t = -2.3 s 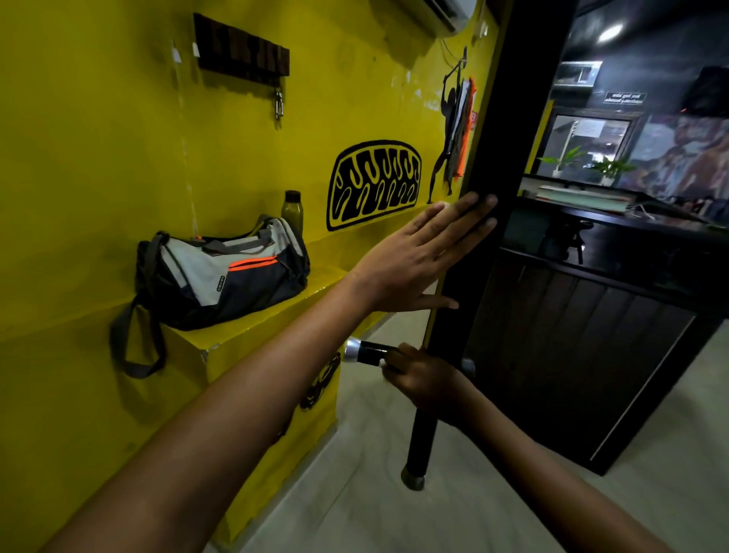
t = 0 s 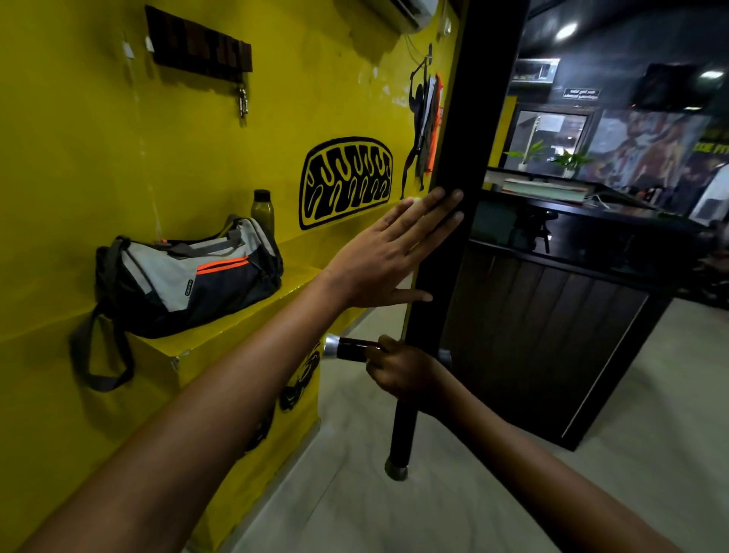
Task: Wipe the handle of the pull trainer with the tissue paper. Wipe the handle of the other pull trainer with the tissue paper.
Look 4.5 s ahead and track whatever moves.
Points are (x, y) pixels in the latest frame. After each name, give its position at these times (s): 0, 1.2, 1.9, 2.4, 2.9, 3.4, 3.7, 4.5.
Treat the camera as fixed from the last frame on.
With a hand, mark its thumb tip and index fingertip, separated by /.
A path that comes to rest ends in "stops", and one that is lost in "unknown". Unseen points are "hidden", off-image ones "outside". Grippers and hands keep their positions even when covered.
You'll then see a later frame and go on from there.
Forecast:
left hand: (439, 292)/(452, 214) outside unknown
right hand: (381, 369)/(385, 381) outside unknown

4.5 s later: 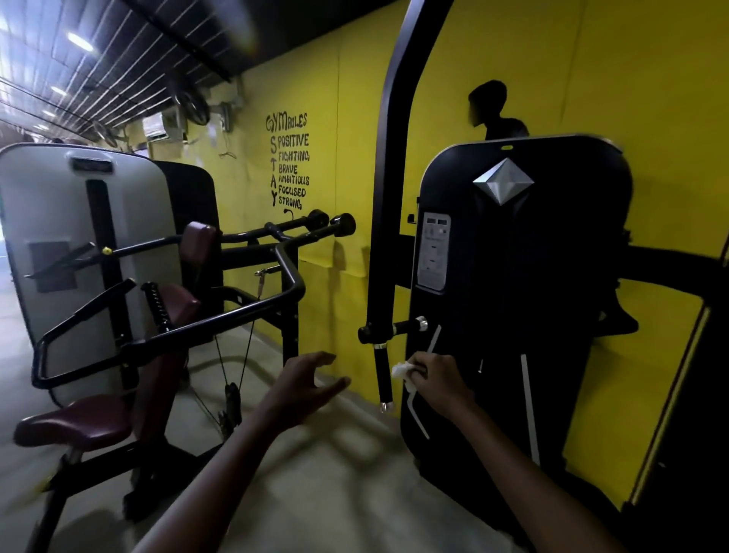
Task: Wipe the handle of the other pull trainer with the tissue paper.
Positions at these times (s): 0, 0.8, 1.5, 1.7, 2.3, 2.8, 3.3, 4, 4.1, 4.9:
white tissue paper: (403, 372) (411, 331) (402, 314) (394, 322) (397, 326) (397, 324) (401, 323) (398, 316) (395, 316) (389, 324)
left hand: (351, 380)/(338, 354) (380, 336)/(373, 318) (397, 304)/(384, 269) (399, 299)/(386, 261) (390, 302)/(383, 262) stops
right hand: (410, 364)/(415, 369) (417, 326)/(413, 325) (406, 312)/(406, 313) (404, 323)/(398, 322) (407, 330)/(394, 327) (413, 336)/(401, 330) (411, 330)/(400, 327) (404, 321)/(403, 319) (400, 317)/(400, 314) (396, 329)/(389, 325)

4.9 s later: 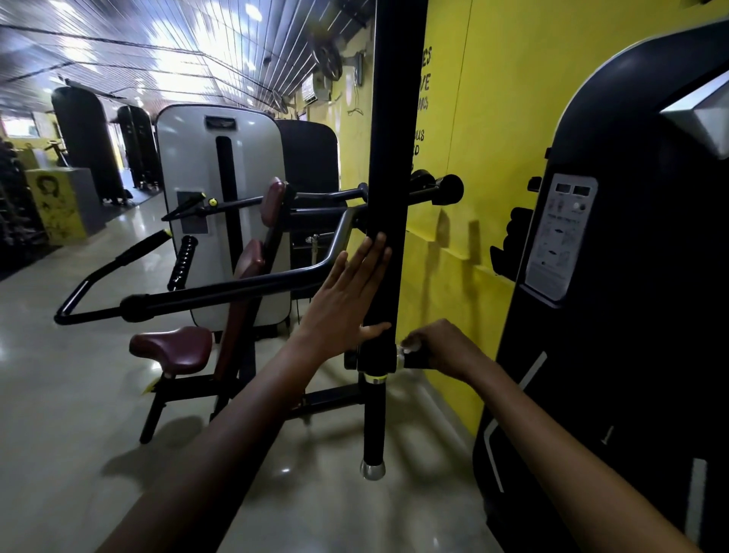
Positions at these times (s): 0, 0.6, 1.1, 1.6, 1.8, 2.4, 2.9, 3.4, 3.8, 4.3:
white tissue paper: (403, 349) (402, 347) (400, 345) (409, 367) (424, 362) (424, 365) (415, 372) (371, 398) (382, 394) (372, 420)
right hand: (412, 360)/(404, 349) (466, 352)/(446, 345) (412, 350)/(400, 342) (419, 399)/(413, 377) (434, 381)/(434, 370) (432, 386)/(429, 368) (416, 382)/(415, 368) (374, 413)/(370, 396) (384, 400)/(381, 396) (379, 446)/(375, 424)

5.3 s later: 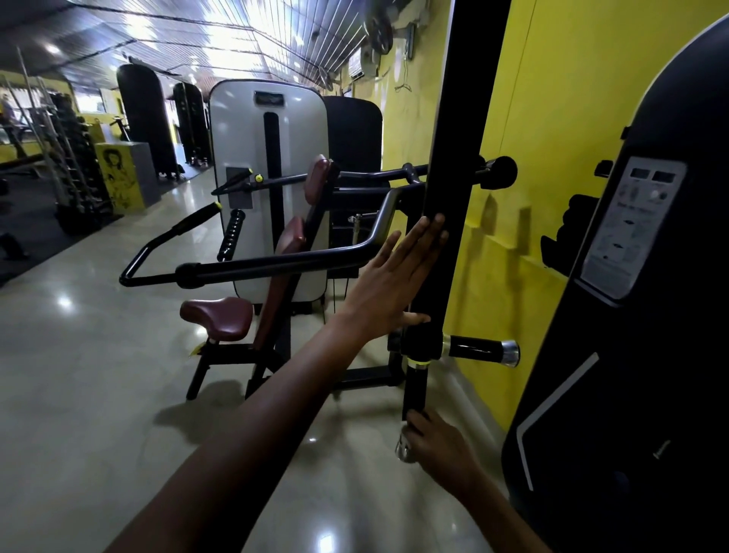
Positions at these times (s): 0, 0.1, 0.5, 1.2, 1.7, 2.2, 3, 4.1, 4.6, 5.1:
white tissue paper: (404, 433) (408, 390) (437, 392) (432, 383) (430, 391) (426, 426) (435, 374) (434, 378) (395, 376) hidden
left hand: (430, 316)/(436, 230) (429, 316)/(435, 230) (428, 315)/(433, 230) (429, 316)/(433, 232) (428, 316)/(433, 232) (428, 315)/(432, 230) (429, 316)/(433, 232) (429, 315)/(434, 232) (427, 316)/(434, 245) (428, 315)/(435, 244)
right hand: (416, 455)/(411, 438) (417, 409)/(413, 395) (438, 396)/(437, 394) (428, 385)/(425, 394) (427, 387)/(427, 404) (418, 421)/(428, 439) (426, 373)/(422, 371) (427, 377)/(420, 375) (415, 413)/(406, 390) (413, 402)/(403, 389)

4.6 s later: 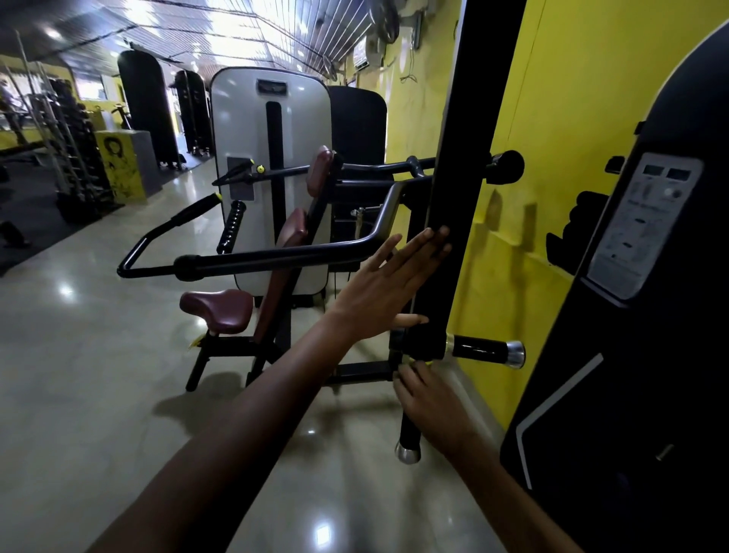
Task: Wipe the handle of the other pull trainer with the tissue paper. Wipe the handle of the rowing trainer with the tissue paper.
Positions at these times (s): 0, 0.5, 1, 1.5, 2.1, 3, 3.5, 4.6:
white tissue paper: (396, 375) hidden hidden hidden hidden hidden (309, 318) (157, 233)
left hand: (432, 315)/(440, 242) (432, 314)/(442, 241) (432, 314)/(443, 242) (431, 315)/(443, 242) (429, 315)/(440, 242) (423, 310)/(435, 244) (227, 323)/(202, 289) (93, 257)/(59, 231)
right hand: (416, 413)/(408, 390) (415, 402)/(405, 389) (419, 395)/(413, 394) (422, 405)/(414, 407) (422, 445)/(414, 433) (415, 391)/(409, 390) (328, 317)/(310, 313) (161, 231)/(153, 230)

